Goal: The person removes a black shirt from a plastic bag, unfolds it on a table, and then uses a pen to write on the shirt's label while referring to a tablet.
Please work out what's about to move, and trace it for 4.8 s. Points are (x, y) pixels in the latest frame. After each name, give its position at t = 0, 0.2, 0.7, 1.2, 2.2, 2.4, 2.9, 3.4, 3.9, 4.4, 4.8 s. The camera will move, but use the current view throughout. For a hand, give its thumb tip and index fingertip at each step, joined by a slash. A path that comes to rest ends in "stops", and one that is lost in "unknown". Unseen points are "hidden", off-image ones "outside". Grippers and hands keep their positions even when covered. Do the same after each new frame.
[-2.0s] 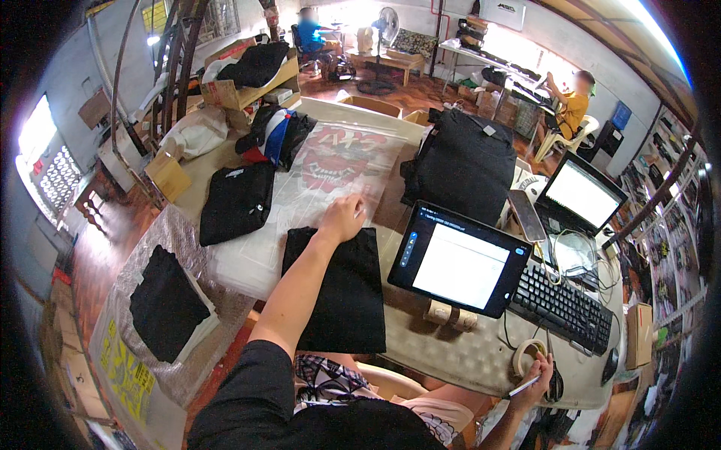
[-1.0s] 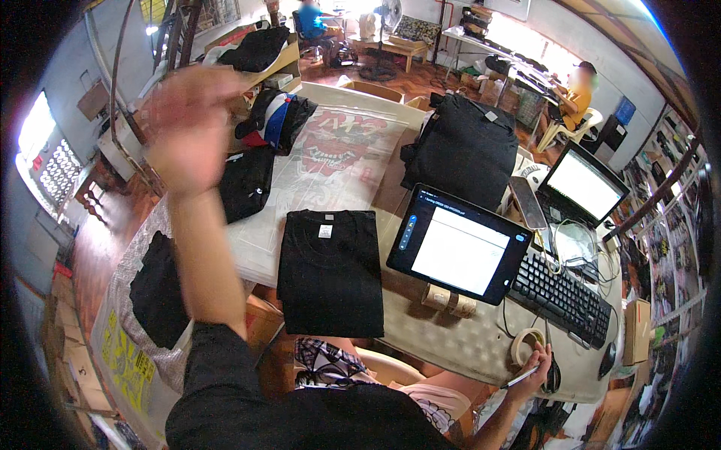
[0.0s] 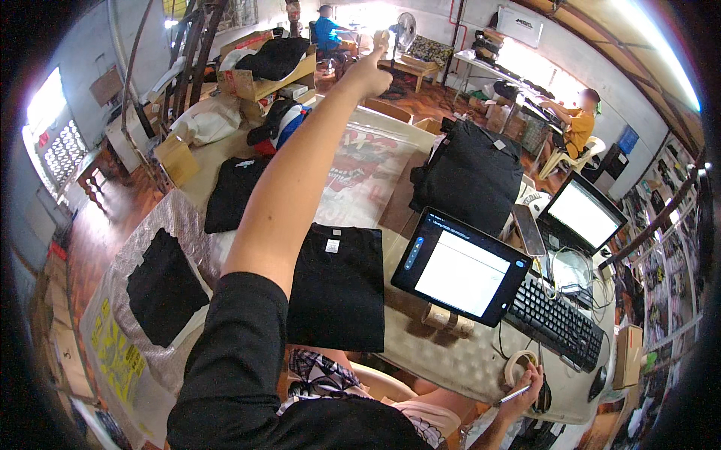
left hand: (385, 79)/(379, 51) (386, 155)/(389, 142) (371, 208)/(372, 201) (365, 209)/(364, 205) (367, 214)/(366, 207) (365, 208)/(364, 198) (377, 88)/(360, 69) (374, 82)/(359, 57) (375, 84)/(359, 58) (370, 95)/(360, 71) (366, 114)/(358, 88)

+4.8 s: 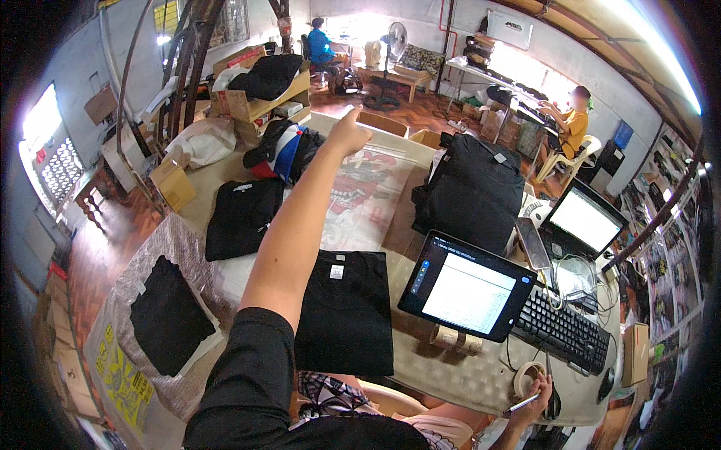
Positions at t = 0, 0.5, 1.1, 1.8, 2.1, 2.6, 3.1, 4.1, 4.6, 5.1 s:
folded black shirt with white label: (342, 313) (342, 313) (342, 313) (342, 313) (342, 313) (342, 313) (348, 318) (433, 394) stops
silver pen: (524, 403) (523, 402) (524, 403) (524, 404) (523, 404) (523, 402) (546, 398) (488, 403) (494, 390) (491, 392)
left hand: (367, 135)/(357, 108) (372, 132)/(359, 109) (359, 215)/(357, 201) (361, 217)/(360, 203) (360, 217)/(359, 203) (350, 201)/(352, 192) (333, 250)/(329, 241) (446, 372)/(446, 363) (444, 367)/(444, 359) (443, 368)/(441, 357)
right hand: (538, 381)/(536, 385) (538, 381)/(536, 386) (538, 381)/(536, 387) (540, 382)/(536, 385) (540, 381)/(537, 384) (536, 381)/(541, 376) (556, 378)/(560, 374) (474, 370)/(472, 367) (471, 362)/(469, 380) (459, 366)/(464, 380)

